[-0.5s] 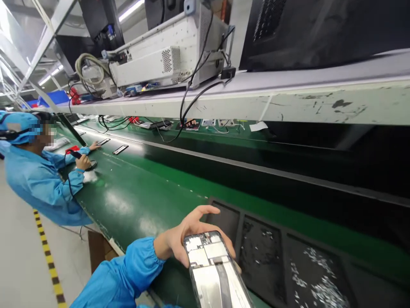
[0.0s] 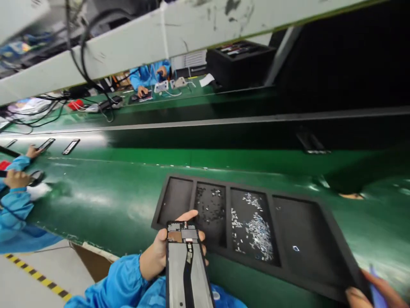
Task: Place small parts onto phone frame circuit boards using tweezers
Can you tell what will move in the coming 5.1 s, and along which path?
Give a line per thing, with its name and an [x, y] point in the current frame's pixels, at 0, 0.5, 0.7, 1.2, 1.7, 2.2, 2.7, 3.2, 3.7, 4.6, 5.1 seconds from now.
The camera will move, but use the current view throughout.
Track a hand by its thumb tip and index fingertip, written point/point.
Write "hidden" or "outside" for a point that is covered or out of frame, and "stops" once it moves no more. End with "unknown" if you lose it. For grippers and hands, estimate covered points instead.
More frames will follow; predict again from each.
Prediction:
black phone frame with silver plate: [188, 269] [188, 244] [187, 237] [184, 228] [189, 229] [189, 240] [195, 239] [198, 245] [197, 241] [196, 242] [187, 249]
lavender tweezers: hidden hidden [236, 208] [242, 201] [221, 218] [219, 217] [221, 219] [219, 207] [196, 199] [207, 198] [212, 185]
black four-compartment foam parts tray: [238, 198] [245, 228] stops
left hand: [165, 232]/[195, 211] [181, 217]/[198, 219] [179, 211]/[197, 215] [177, 213]/[178, 209] [182, 228]/[188, 214] [191, 283]/[201, 241] [194, 264]/[204, 240] [197, 275]/[210, 253] [195, 267]/[206, 247] [197, 274]/[205, 247] [190, 238]/[190, 221]

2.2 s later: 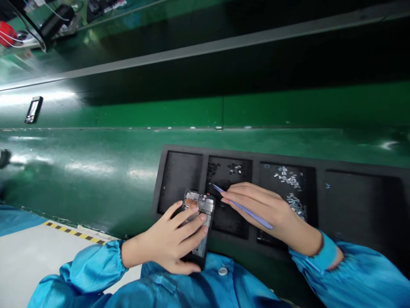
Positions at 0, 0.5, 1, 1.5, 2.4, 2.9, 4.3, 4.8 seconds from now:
black phone frame with silver plate: [196, 228] [203, 224] [205, 227] [203, 224] [204, 225] [200, 239] [203, 232] [204, 226]
lavender tweezers: [242, 206] [244, 206] [249, 199] [207, 183] [229, 185] [237, 163] [251, 167] [252, 167]
left hand: [201, 276]/[213, 231] [203, 252]/[216, 229] [208, 264]/[226, 248] [205, 257]/[220, 237] [206, 260]/[216, 235] [198, 228]/[197, 207] [195, 219]/[196, 196] [202, 256]/[214, 241]
right hand: [230, 203]/[218, 197] [232, 202]/[221, 191] [221, 197]/[224, 197] [191, 185]/[197, 194] [206, 183]/[206, 187] [216, 163]/[218, 162] [230, 167]/[230, 171] [234, 165]/[233, 169]

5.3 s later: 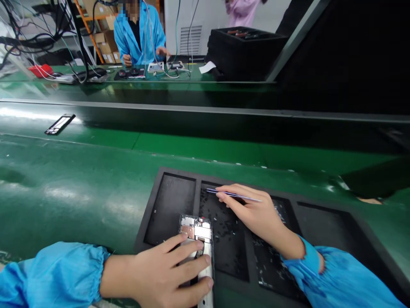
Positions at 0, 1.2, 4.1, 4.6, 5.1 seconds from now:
black phone frame with silver plate: [196, 261] [212, 272] hidden hidden outside
lavender tweezers: [234, 195] [231, 212] outside hidden [291, 301]
left hand: outside/[208, 282] [194, 236]/[191, 224] unknown
right hand: [219, 193]/[215, 194] [212, 208]/[218, 216] outside unknown

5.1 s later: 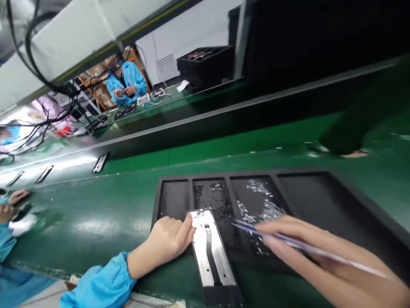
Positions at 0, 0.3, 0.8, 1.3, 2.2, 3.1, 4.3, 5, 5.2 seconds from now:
black phone frame with silver plate: [213, 257] [207, 244] [207, 243] [209, 250] [174, 139] [200, 142] stops
black phone frame with silver plate: [101, 163] [101, 163] [101, 163] [101, 163] [101, 163] [125, 156] [197, 230] [201, 237] [202, 238]
lavender tweezers: [270, 257] [213, 191] [212, 204] [224, 186] [221, 183] [224, 169] [281, 210] [297, 235] [296, 232]
left hand: [193, 227]/[192, 216] [194, 230]/[192, 215] [192, 226]/[191, 212] [225, 268]/[204, 241] [183, 142]/[176, 135] [122, 159]/[110, 155] [208, 245]/[184, 224] [202, 300]/[213, 239] [196, 288]/[215, 233]

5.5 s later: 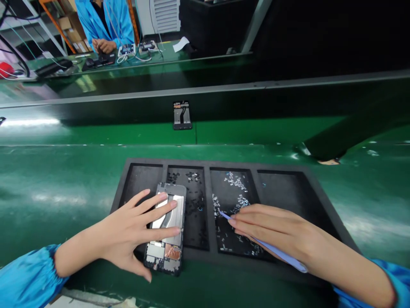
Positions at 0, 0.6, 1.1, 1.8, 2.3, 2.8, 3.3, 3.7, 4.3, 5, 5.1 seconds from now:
black phone frame with silver plate: [167, 228] [168, 228] [182, 238] [174, 239] [163, 249] [167, 244] [175, 242] [173, 240] [176, 243] stops
lavender tweezers: [263, 242] [262, 243] [222, 187] [204, 141] [205, 154] [184, 170] [243, 169] [201, 171] [196, 179] [193, 180] [192, 180]
left hand: [151, 285]/[180, 230] [151, 285]/[180, 229] outside/[186, 235] [143, 214]/[194, 232] [165, 267]/[154, 225] [177, 267]/[170, 231] [182, 276]/[177, 228] [169, 248]/[175, 226] [180, 271]/[177, 227] [181, 277]/[180, 230] [181, 276]/[180, 231]
right hand: [254, 234]/[228, 225] [254, 234]/[228, 229] [186, 193]/[194, 203] [187, 142]/[201, 164] [185, 156]/[204, 179] [170, 172]/[189, 190] [227, 172]/[240, 188] [187, 173]/[187, 176] [183, 181]/[180, 183] [179, 181]/[178, 185] [179, 181]/[177, 185]

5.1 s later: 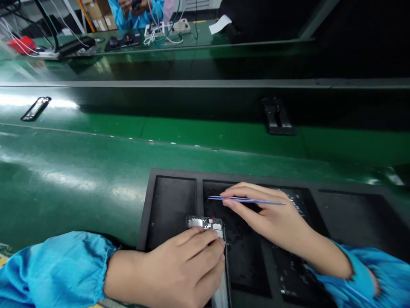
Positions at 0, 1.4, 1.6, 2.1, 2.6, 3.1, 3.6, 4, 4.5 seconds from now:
black phone frame with silver plate: [208, 261] [210, 272] [213, 269] [215, 267] stops
lavender tweezers: [247, 200] [225, 204] [224, 196] [234, 199] [230, 197] [233, 197] [241, 199] [244, 207] [236, 213]
left hand: outside/[224, 259] [203, 252]/[196, 241] [199, 232]/[199, 214] [196, 232]/[200, 217] [197, 231]/[200, 215] [197, 231]/[198, 216] [200, 223]/[200, 219] [198, 229]/[196, 215] [199, 229]/[200, 218]
right hand: [226, 197]/[222, 201] [206, 209]/[208, 213] [208, 200]/[210, 209] [217, 204]/[217, 214] [215, 204]/[214, 212] [214, 201]/[223, 221] [223, 207]/[215, 214] [223, 213]/[214, 223] [223, 216]/[214, 233]

